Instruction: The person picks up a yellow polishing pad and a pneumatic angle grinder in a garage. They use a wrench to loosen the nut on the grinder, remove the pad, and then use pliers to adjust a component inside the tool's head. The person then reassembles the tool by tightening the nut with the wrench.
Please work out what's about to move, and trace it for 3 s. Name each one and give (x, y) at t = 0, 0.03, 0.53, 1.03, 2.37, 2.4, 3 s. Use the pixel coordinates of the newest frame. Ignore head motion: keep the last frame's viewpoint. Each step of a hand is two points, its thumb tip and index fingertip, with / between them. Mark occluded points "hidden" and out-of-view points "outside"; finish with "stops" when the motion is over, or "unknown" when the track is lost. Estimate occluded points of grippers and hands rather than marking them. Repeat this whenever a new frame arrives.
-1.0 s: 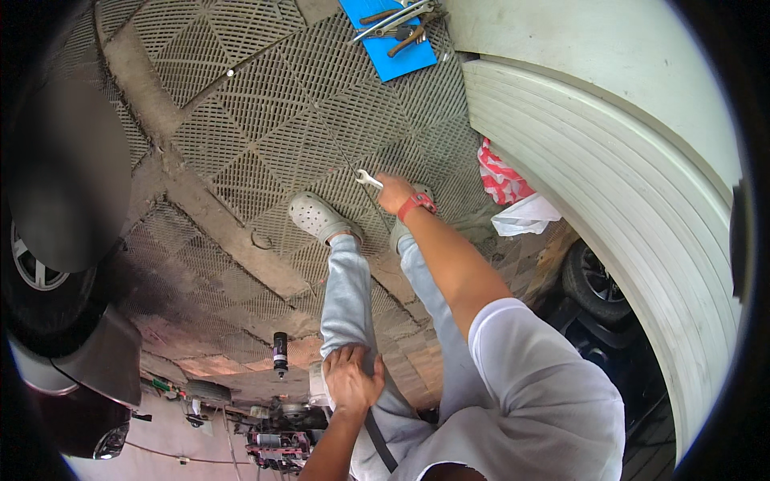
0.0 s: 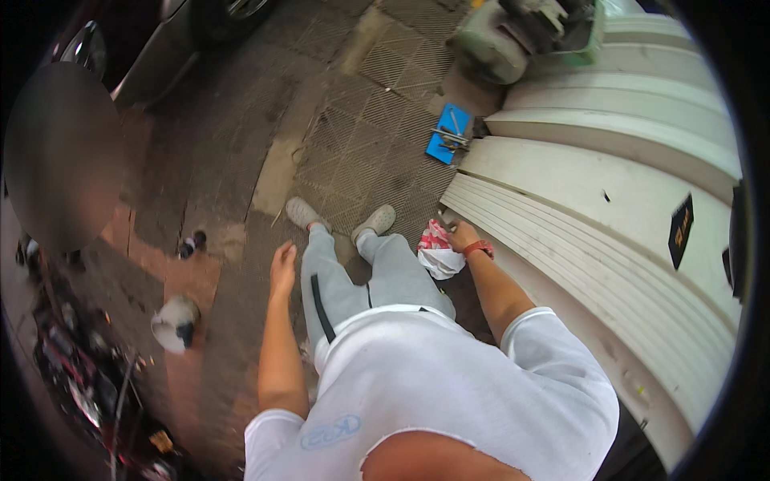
silver open-end wrench: (446, 222) (442, 218) (345, 221) (437, 228) (411, 222) (400, 222) (149, 285)
brown-handled pliers: (455, 144) (455, 144) (455, 144) (455, 144) (474, 157) (476, 159) (335, 142)
left hand: (296, 245)/(293, 241) (291, 244)/(289, 242) (328, 223)/(332, 223) (439, 227)/(432, 225) (417, 221)/(411, 216) (402, 220)/(396, 215) (152, 280)/(161, 282)
right hand: (449, 233)/(450, 226) (445, 230)/(446, 222) (359, 222)/(356, 213) (446, 176)/(446, 178) (475, 161)/(482, 162) (477, 162)/(486, 164) (348, 146)/(346, 136)

